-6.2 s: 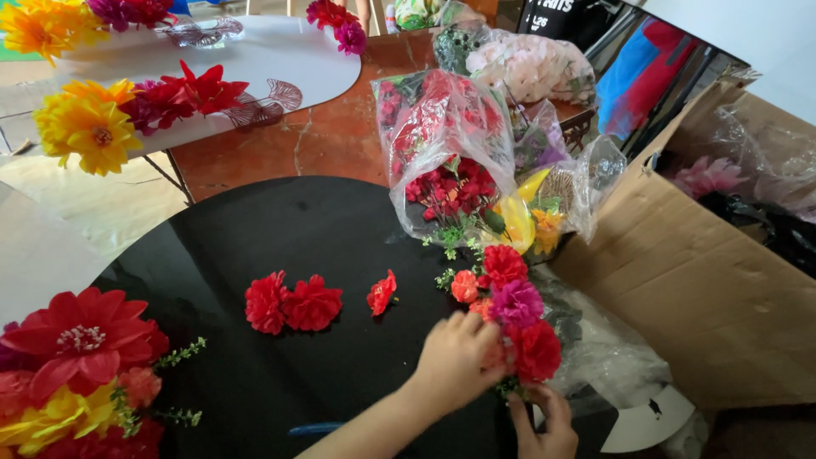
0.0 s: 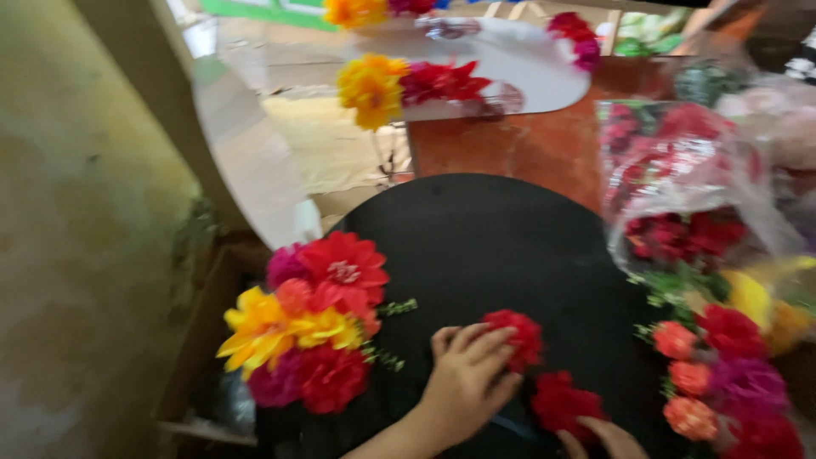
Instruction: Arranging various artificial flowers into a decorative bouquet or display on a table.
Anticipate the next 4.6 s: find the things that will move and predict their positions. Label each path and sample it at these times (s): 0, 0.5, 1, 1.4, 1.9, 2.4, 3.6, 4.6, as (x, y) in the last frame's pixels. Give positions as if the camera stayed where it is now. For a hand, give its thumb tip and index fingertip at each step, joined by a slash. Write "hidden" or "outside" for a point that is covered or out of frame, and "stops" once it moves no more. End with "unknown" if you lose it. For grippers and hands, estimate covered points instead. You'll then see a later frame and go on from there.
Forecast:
red ruffled artificial flower: (514, 338) (517, 370) (545, 416) (328, 187) (370, 292) (239, 337) (179, 382) (356, 452)
red ruffled artificial flower: (565, 405) (576, 424) outside (718, 442) outside outside (635, 299) (556, 394)
round black board: (491, 325) (491, 325) (491, 325) (519, 354) (545, 349) (458, 347) (402, 277) (499, 307)
red, yellow and magenta flower arrangement: (312, 325) (312, 325) (312, 325) (379, 410) (389, 396) (271, 404) (313, 423) outside
left hand: (521, 379)/(516, 355) (518, 386)/(532, 364) (514, 431)/(540, 415) (353, 209)/(334, 183) (376, 282)/(372, 277) (252, 330)/(245, 329) (207, 385)/(201, 371) outside

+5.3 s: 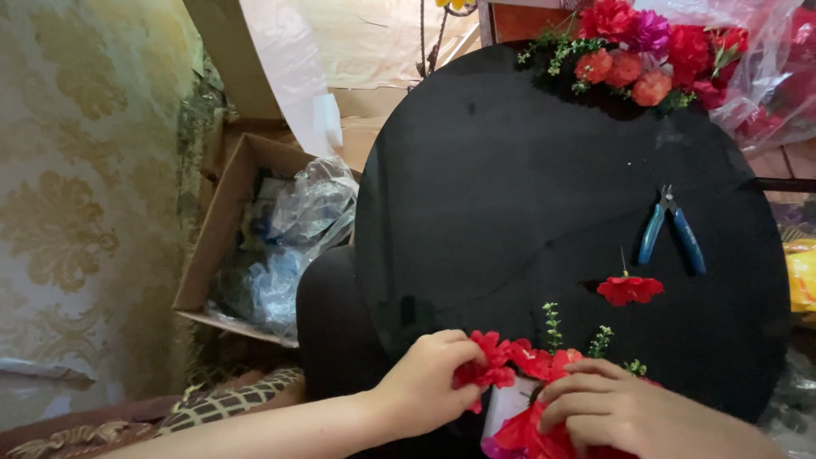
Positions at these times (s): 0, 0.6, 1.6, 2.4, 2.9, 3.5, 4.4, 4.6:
red ruffled artificial flower: (485, 363) (496, 378) (495, 386) (517, 354) (538, 392) (528, 366) (483, 368) (486, 374)
left hand: (476, 386)/(482, 375) (477, 408)/(487, 402) (475, 402)/(486, 399) (503, 370)/(504, 372) (505, 416)/(525, 415) (509, 397)/(486, 397) (473, 389)/(467, 391) (474, 396)/(470, 396)
right hand: outside outside outside/(595, 456) (585, 446)/(601, 458) (587, 458)/outside outside outside outside

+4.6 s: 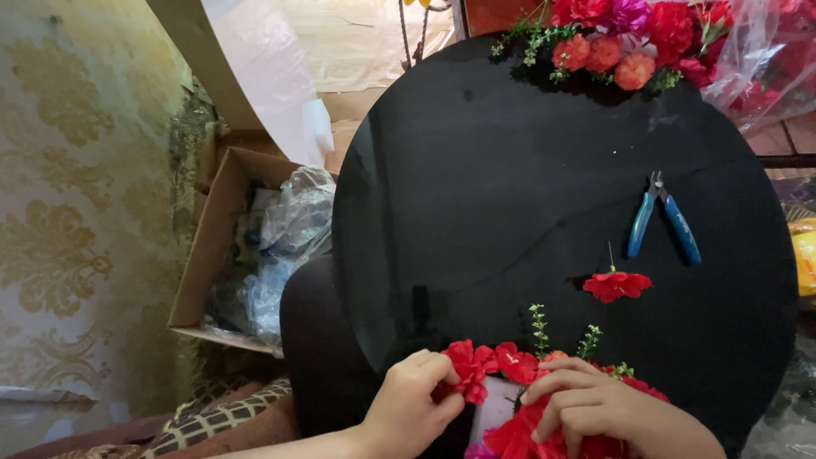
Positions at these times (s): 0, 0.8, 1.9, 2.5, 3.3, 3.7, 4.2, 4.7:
red ruffled artificial flower: hidden hidden outside outside (692, 437) (653, 425) hidden hidden
red, yellow and magenta flower arrangement: (548, 411) (548, 411) (548, 411) (548, 411) (548, 411) (548, 411) (548, 411) (565, 429)
left hand: (458, 393)/(452, 393) (487, 419)/(478, 419) outside outside outside outside (661, 372)/(663, 318) (459, 455)/(467, 371)
right hand: (566, 455)/outside (591, 457)/(589, 457) (737, 458)/(708, 442) (702, 457)/(686, 431) (682, 426)/(687, 395) (658, 422)/(646, 386) (696, 432)/(688, 417) outside/(693, 429)

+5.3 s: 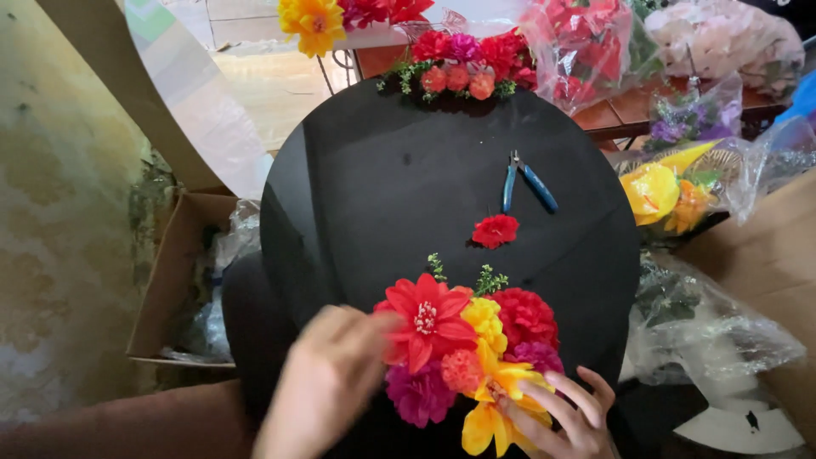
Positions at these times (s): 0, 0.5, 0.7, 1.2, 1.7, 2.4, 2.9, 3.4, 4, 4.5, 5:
red, yellow and magenta flower arrangement: (469, 357) (468, 359) (467, 357) (469, 357) (469, 362) (462, 354) (464, 360) (463, 361) (460, 361) (461, 371) (466, 364)
left hand: (386, 350)/(403, 328) (453, 409)/(454, 417) (454, 393)/(448, 407) (479, 401)/(456, 413) (475, 393)/(474, 365) (473, 392)/(480, 366) (467, 388)/(460, 351) (458, 383)/(461, 372) (453, 374)/(450, 358) (496, 432)/(495, 444) (457, 410)/(462, 425)
right hand: (510, 420)/(506, 407) (516, 418)/(531, 406) (513, 424)/(525, 414) (535, 406)/(549, 382) (506, 396)/(524, 389) (497, 404)/(496, 366) (527, 400)/(542, 397) (488, 400)/(479, 359) (491, 405)/(472, 366) (543, 414)/(537, 399) (509, 439)/(509, 419)

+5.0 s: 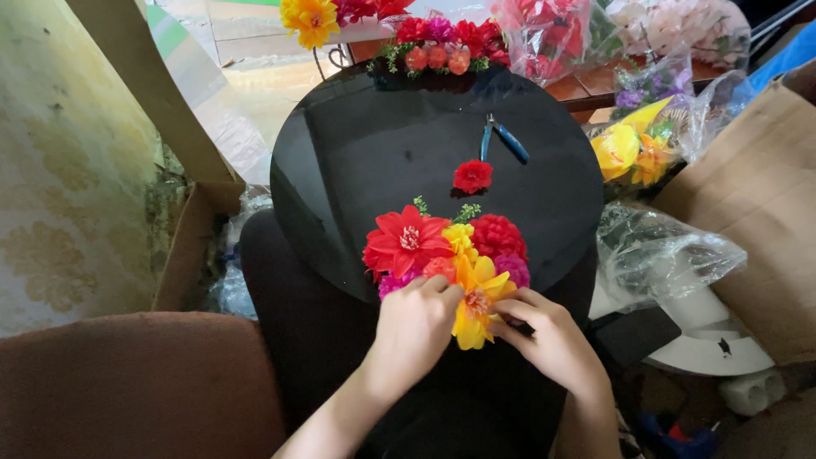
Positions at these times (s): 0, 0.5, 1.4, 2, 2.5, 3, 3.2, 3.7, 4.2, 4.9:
left hand: (442, 304)/(446, 312) (500, 327)/(511, 282) (452, 300)/(465, 284) (383, 262)/(408, 223) (389, 268)/(393, 257) (395, 295)/(389, 303) (389, 299)/(384, 302) (405, 291)/(381, 304) (412, 292)/(384, 297) (362, 229)/(359, 210)
right hand: (489, 329)/(488, 314) (522, 299)/(518, 289) (492, 305)/(481, 271) (540, 287)/(548, 261) (502, 306)/(498, 271) (534, 281)/(531, 260) (526, 286)/(521, 264) (525, 289)/(521, 265) (526, 289)/(523, 263) (544, 276)/(543, 251)

